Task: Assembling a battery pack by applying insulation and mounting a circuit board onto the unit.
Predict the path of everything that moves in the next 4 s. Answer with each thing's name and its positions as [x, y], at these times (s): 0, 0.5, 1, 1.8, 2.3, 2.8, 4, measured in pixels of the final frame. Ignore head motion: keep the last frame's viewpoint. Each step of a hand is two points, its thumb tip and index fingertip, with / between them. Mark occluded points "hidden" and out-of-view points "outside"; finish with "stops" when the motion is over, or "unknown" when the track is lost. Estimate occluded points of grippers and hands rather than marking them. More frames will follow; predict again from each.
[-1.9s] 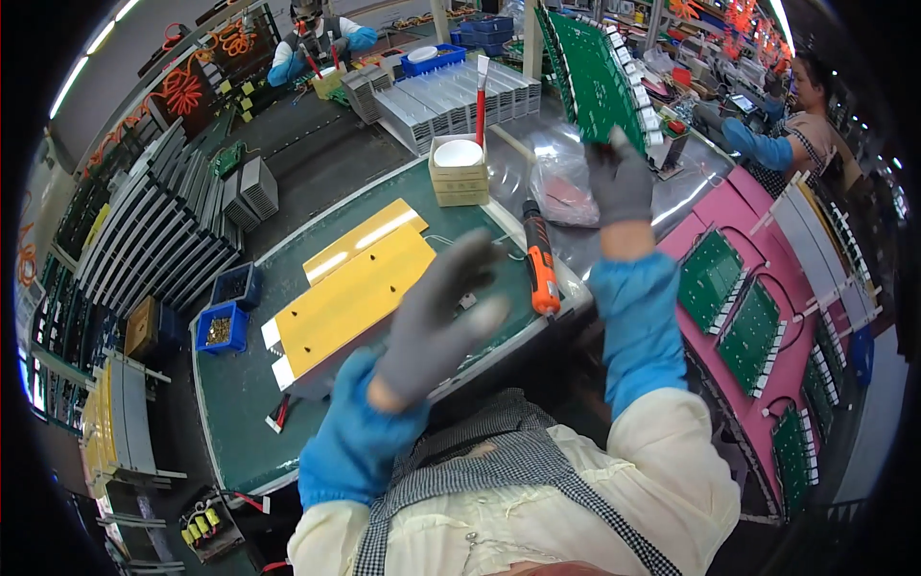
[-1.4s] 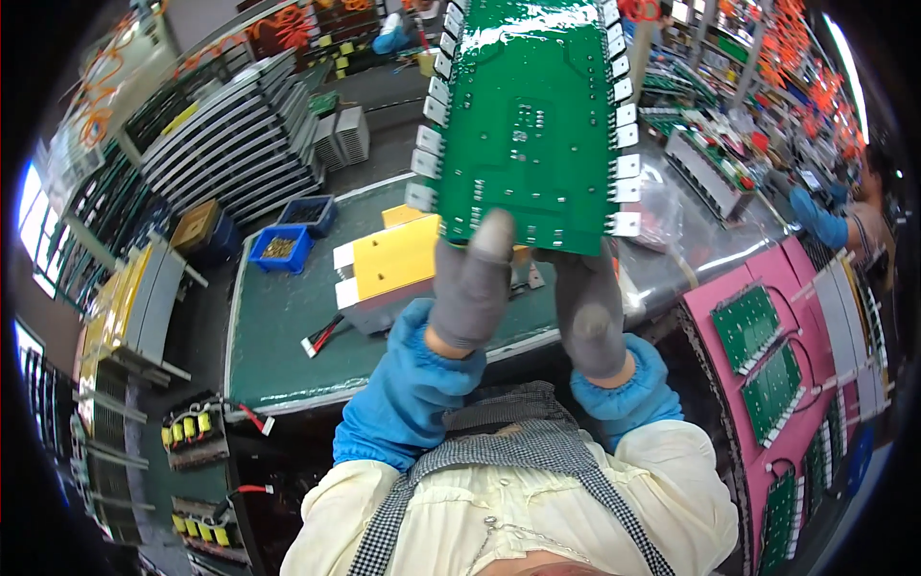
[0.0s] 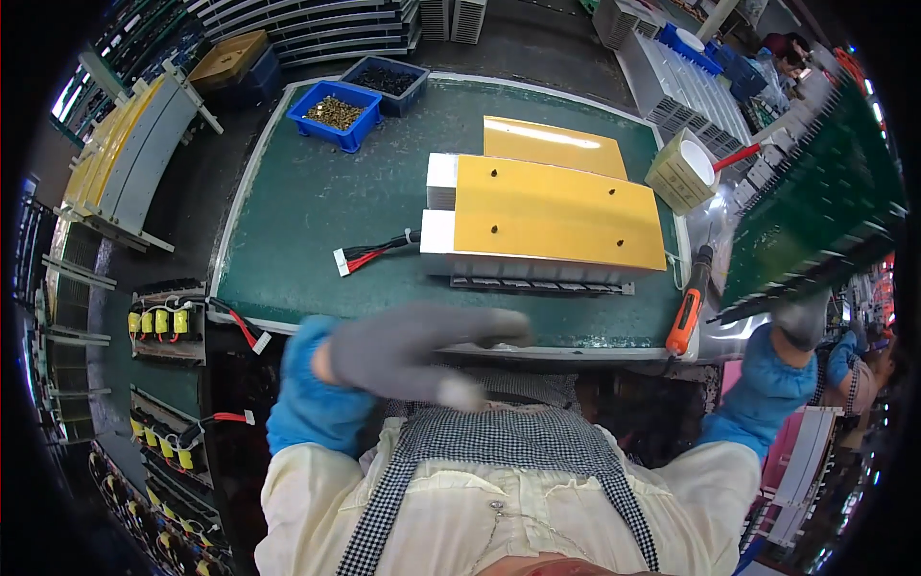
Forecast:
green circuit board: [813, 202] [554, 197] [551, 206] [573, 201] [567, 215] [563, 212] [554, 205]
left hand: [484, 410]/[533, 314] [497, 263]/[492, 110] [486, 267]/[484, 143] [475, 281]/[483, 149] unknown
right hand: [775, 313]/[778, 241] [609, 275]/[551, 159] [599, 274]/[535, 168] [638, 271]/[626, 130] [621, 287]/[619, 171] [621, 286]/[618, 167] [527, 276]/[511, 161]

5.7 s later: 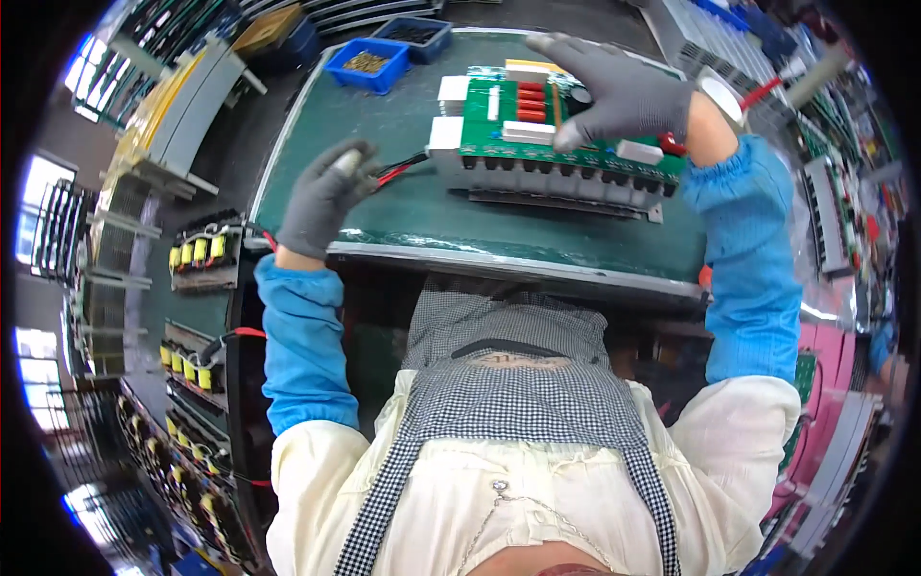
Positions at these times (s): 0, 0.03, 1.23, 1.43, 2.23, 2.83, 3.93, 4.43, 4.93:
green circuit board: [573, 127] [563, 122] [549, 116] [551, 113] [561, 127] [564, 128] [571, 122] [569, 124] [574, 112]
red and black cable with white connector: [391, 170] [398, 169] [385, 100] [438, 70] hidden hidden [460, 111] [466, 116] [431, 68]
left hand: [351, 157]/[364, 143] [351, 169]/[366, 158] [385, 100]/[396, 97] [441, 81]/[451, 75] [489, 103]/[460, 120] [489, 105]/[453, 121] [469, 131]/[471, 99] [470, 134]/[475, 102] [362, 121]/[360, 110]
right hand: [560, 147]/[533, 35] [554, 151]/[521, 39] [531, 180]/[501, 81] [527, 179]/[502, 80] [522, 177]/[501, 84] [519, 179]/[499, 88] [546, 174]/[523, 84] [538, 174]/[520, 82] [574, 138]/[562, 31]

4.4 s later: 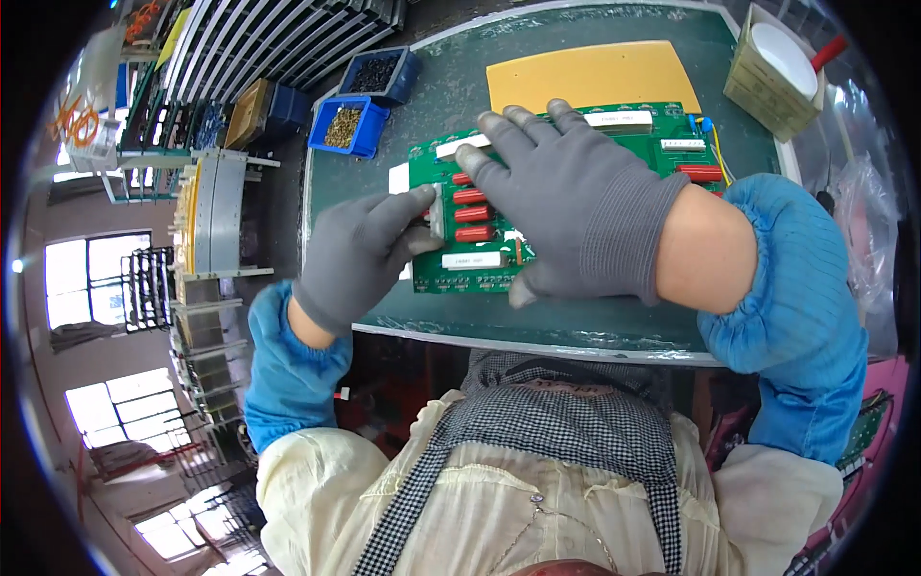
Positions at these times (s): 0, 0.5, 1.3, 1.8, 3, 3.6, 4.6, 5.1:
green circuit board: [554, 199] [533, 222] [553, 199] [453, 244] [352, 291] [357, 283] [348, 291] [346, 283]
gray metal battery unit with yellow insulation: [548, 266] [548, 266] [565, 266] [496, 309] [420, 283] [418, 285] [413, 290] [406, 279]
red and black cable with white connector: [429, 213] [374, 190] stops
left hand: [435, 242]/[429, 199] [338, 234]/[341, 207] [436, 324]/[424, 256] [313, 174]/[348, 156] [392, 386]/[356, 376] [379, 355]/[343, 337] [348, 344]/[340, 332] [340, 349]/[333, 338]
right hand: [530, 267]/[481, 142] [551, 241]/[467, 96] [764, 135]/[702, 145] [572, 400]/[525, 329] [505, 231]/[484, 192] [506, 215]/[485, 170] [479, 224]/[471, 183] [455, 221]/[459, 183]

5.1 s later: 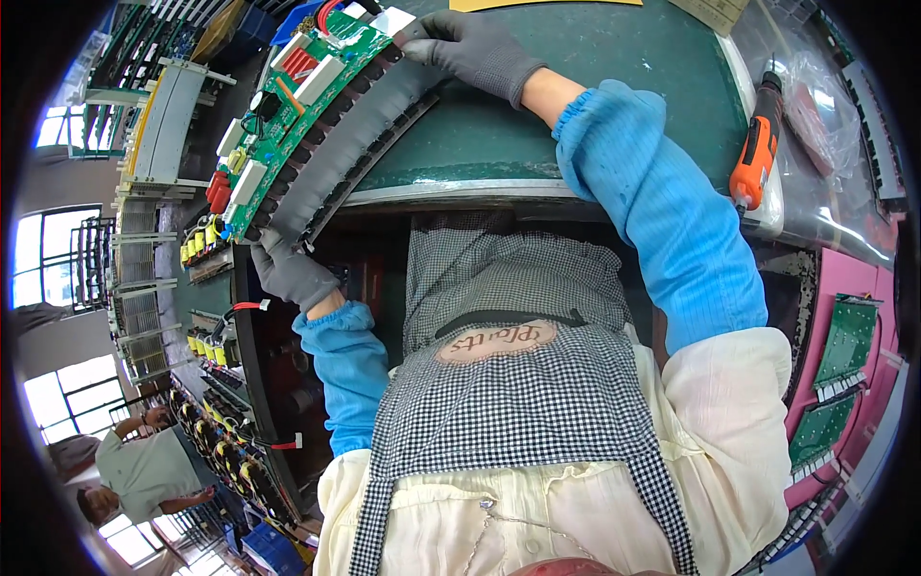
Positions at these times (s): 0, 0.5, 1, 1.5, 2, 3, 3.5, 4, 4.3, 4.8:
green circuit board: [281, 115] [280, 117] [283, 125] [316, 80] [323, 77] [288, 114] [285, 118] [343, 91] stops
gray metal battery unit with yellow insulation: [343, 147] [343, 150] [342, 159] [377, 117] [383, 117] [346, 150] [346, 149] [431, 115] stops
orange and black electric screwdriver: [758, 141] [758, 141] [758, 141] [758, 141] [758, 141] [758, 141] [758, 141] [758, 141] [758, 141] [737, 127]
left hand: [262, 229]/[258, 225] [257, 233]/[255, 226] [264, 237]/[257, 229] [282, 207]/[267, 205] [284, 208]/[270, 204] [262, 232]/[261, 221] [269, 245]/[262, 236] [396, 276]/[372, 235] [317, 294]/[306, 266] [267, 50]/[286, 37]
right hand: [401, 55]/[410, 37] [396, 55]/[411, 39] [402, 55]/[407, 38] [440, 32]/[442, 21] [451, 28]/[455, 17] [411, 52]/[418, 35] [405, 56]/[408, 43] [477, 4]/outside [710, 34]/[741, 38] [735, 91]/[766, 91]

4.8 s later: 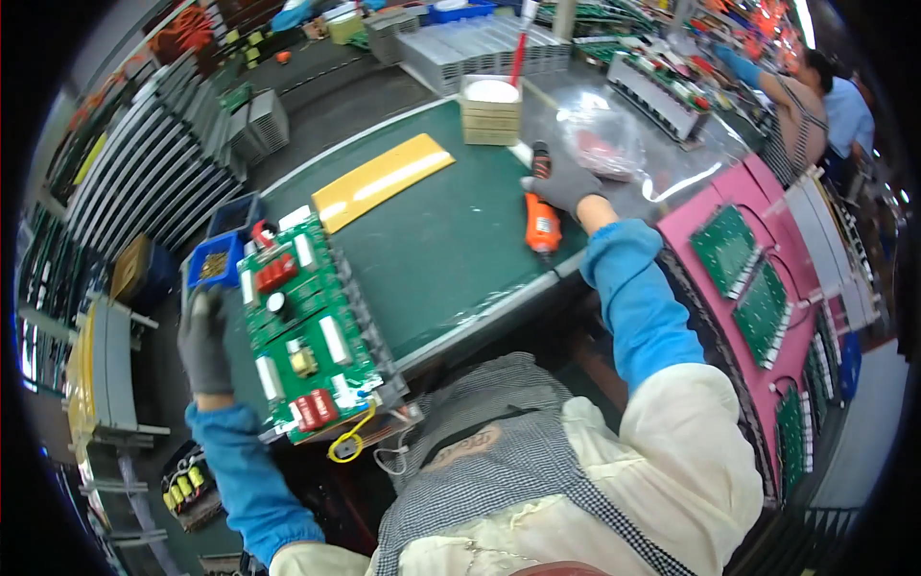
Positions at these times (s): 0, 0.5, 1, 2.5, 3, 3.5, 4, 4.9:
green circuit board: [299, 328] [299, 328] [299, 328] [292, 343] [305, 321] [349, 259] [365, 252] [636, 72]
gray metal battery unit with yellow insulation: [360, 320] [360, 320] [360, 320] [356, 421] [392, 391] [374, 296] [383, 312] [603, 125]
orange and black electric screwdriver: [541, 206] [513, 213] stops
left hand: [196, 302]/[203, 288] [204, 301]/[215, 291] [201, 345]/[208, 336] [214, 248]/[255, 245] [207, 252]/[237, 256] [216, 283]/[260, 280] [243, 281]/[280, 271] outside/[546, 29]
right hand: [528, 181]/[547, 161] [511, 144]/[515, 126] [479, 113]/[470, 98] [405, 466]/[378, 466] [433, 400]/[399, 389] [504, 239]/[488, 238] [488, 261]/[472, 256] [703, 150]/[690, 140]

